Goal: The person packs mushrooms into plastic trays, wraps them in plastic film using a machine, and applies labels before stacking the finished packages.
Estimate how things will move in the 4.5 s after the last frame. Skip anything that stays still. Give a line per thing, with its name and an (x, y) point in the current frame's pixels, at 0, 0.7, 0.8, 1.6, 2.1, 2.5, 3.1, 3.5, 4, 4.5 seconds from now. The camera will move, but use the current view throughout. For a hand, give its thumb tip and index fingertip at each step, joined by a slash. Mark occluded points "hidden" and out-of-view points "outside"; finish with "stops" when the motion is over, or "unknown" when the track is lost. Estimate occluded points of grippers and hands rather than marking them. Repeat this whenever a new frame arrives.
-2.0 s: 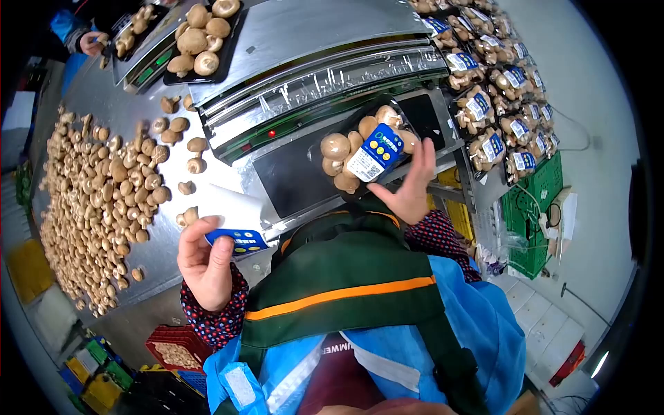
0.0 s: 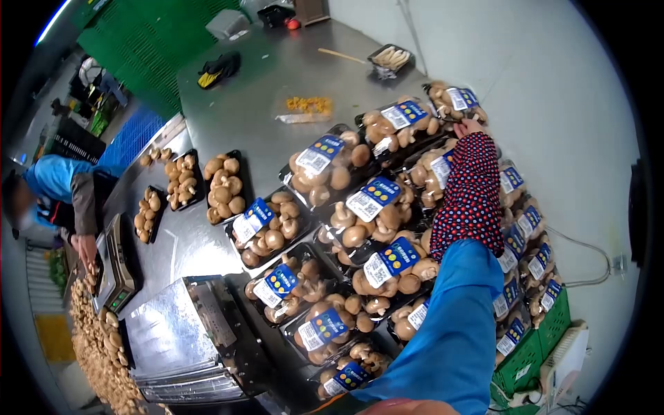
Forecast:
black tray of large mushrooms: (116, 337) (116, 337) (116, 337) (144, 353) stops
blue and white label: hidden hidden hidden hidden (102, 369) (107, 326) (112, 330) stops
left hand: outside/(147, 414) outside outside outside outside outside outside outside outside/(116, 414) outside
right hand: (465, 115)/(466, 117) (166, 376)/(153, 371) (141, 394)/(126, 385) (132, 367)/(122, 352) (93, 382)/(91, 373) (104, 333)/(87, 321) outside outside outside/(107, 414) (92, 343)/(89, 329)

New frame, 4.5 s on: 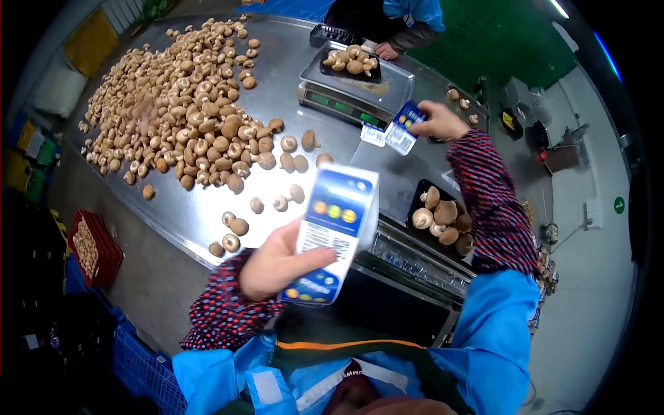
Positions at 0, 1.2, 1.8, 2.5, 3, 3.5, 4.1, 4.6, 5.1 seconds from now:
strip of blue and white labels: (332, 233) (326, 210) (409, 259) (452, 269) (437, 215) (478, 289) (469, 256) (470, 237) (489, 299)
blue and white label: (405, 129) (401, 150) stops
blue and white label: hidden hidden (474, 192) (445, 179) stops
left hand: (332, 257)/(339, 222) (341, 232)/(312, 136) (407, 271)/(403, 267) (450, 256)/(448, 247) (446, 237)/(416, 135) (485, 276)/(485, 262) (470, 244)/(466, 237) (480, 242)/(471, 161) (493, 281)/(483, 281)
right hand: (411, 130)/(413, 117) (422, 164)/(430, 141) (492, 181)/(491, 171) (479, 264)/(476, 228) (465, 189)/(471, 168) (489, 293)/(495, 264) (487, 250)/(497, 228) (484, 200)/(491, 182) (506, 293)/(509, 273)

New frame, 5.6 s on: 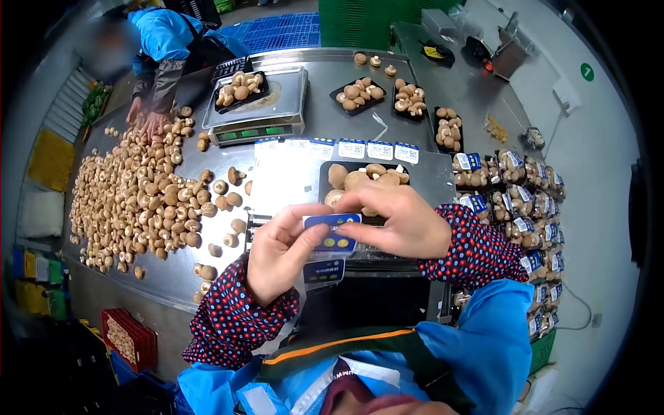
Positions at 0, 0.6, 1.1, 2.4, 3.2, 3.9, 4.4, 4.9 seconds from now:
strip of blue and white labels: (330, 241) (338, 258) (331, 235) (353, 255) (310, 244) (271, 346) (245, 360) (175, 354)
blue and white label: hidden hidden (442, 104) (432, 156) stops
left hand: (323, 229)/(328, 209) (339, 237)/(347, 221) (334, 245)/(340, 237) (350, 243)/(354, 225) (335, 279)/(270, 192) (274, 345)/(261, 296) (237, 348)/(235, 333) (155, 355)/(155, 341)
right hand: (351, 228)/(342, 205) (355, 237)/(353, 215) (448, 102)/(447, 86) (364, 257)/(355, 217) (449, 169)/(464, 157) (288, 348)/(260, 316) (249, 352)/(237, 343) (475, 174)/(475, 161)

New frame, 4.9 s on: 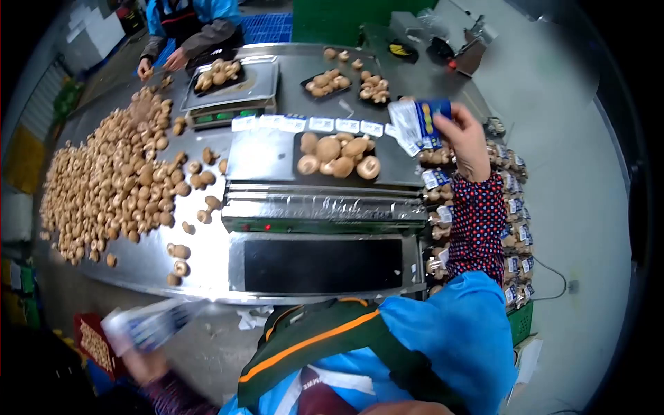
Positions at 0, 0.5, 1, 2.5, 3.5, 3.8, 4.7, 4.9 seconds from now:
strip of blue and white labels: (150, 325) (82, 345) (171, 298) (187, 313) (180, 330) (186, 342) (195, 330) (243, 321)
blue and white label: (419, 124) (419, 167) stops
right hand: (431, 118)/(430, 111) (421, 172)/(442, 148) (183, 288)/(158, 267) (180, 304)/(166, 299) (176, 328)/(166, 320) (181, 338)/(171, 331) (198, 313)/(177, 291) (251, 327)/(239, 304)

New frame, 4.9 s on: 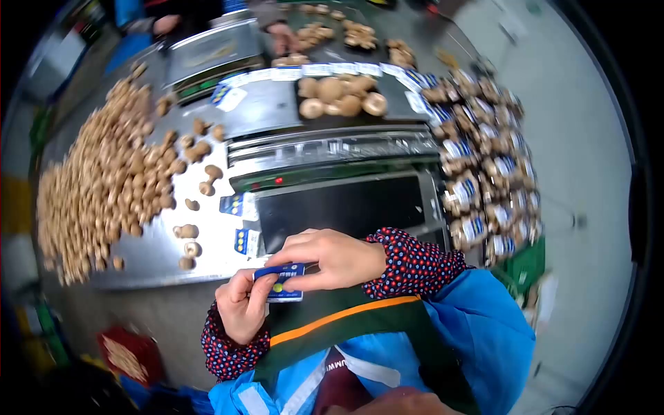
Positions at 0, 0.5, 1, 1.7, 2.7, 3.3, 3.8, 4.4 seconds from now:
strip of blue and white labels: (281, 282) (315, 235) (373, 253) (338, 269) (221, 331) (231, 360) (223, 342) (221, 358)
left hand: (269, 278)/(268, 276) (345, 240)/(322, 189) (405, 227)/(401, 224) (333, 285)/(337, 265) (202, 361)/(196, 351) (213, 383)/(195, 374) (203, 366)/(206, 362) (207, 380)/(195, 370)
right hand: (294, 285)/(274, 262) (442, 184)/(451, 178) (426, 227)/(424, 205) (426, 230)/(446, 207) (212, 328)/(189, 307) (199, 281)/(192, 267) (200, 362)/(189, 350) (181, 291)/(158, 278)

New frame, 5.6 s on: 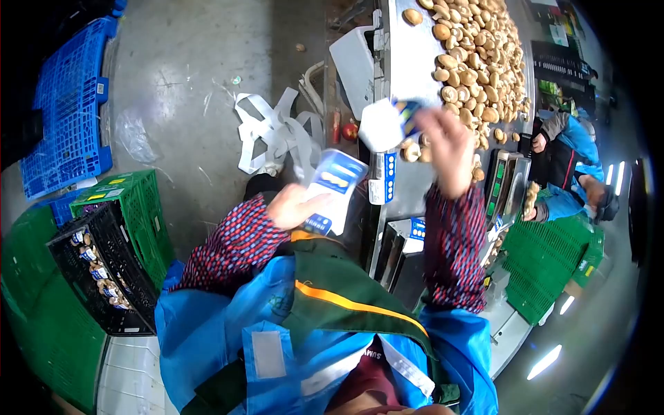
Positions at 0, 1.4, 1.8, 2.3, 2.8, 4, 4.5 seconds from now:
strip of blue and white labels: (332, 192) (371, 230) (362, 196) hidden hidden hidden hidden
black tray of large mushrooms: (462, 296) (462, 296) (462, 296) (462, 296) (462, 296) (461, 298) (446, 334)
blue and white label: (392, 121) (402, 89) stops
blue and white label: hidden (420, 305) (389, 250) (392, 251) stops
left hand: (327, 204)/(326, 199) (393, 280)/(389, 277) (378, 222)/(363, 220) (479, 282)/(482, 275) (471, 294)/(476, 286) (483, 278)/(478, 276) (479, 322)/(465, 321)
right hand: (411, 123)/(412, 118) (405, 296)/(412, 289) (433, 313)/(438, 310) (452, 324)/(456, 320) (434, 338)/(433, 339) (469, 309)/(466, 302) (443, 349)/(444, 338)

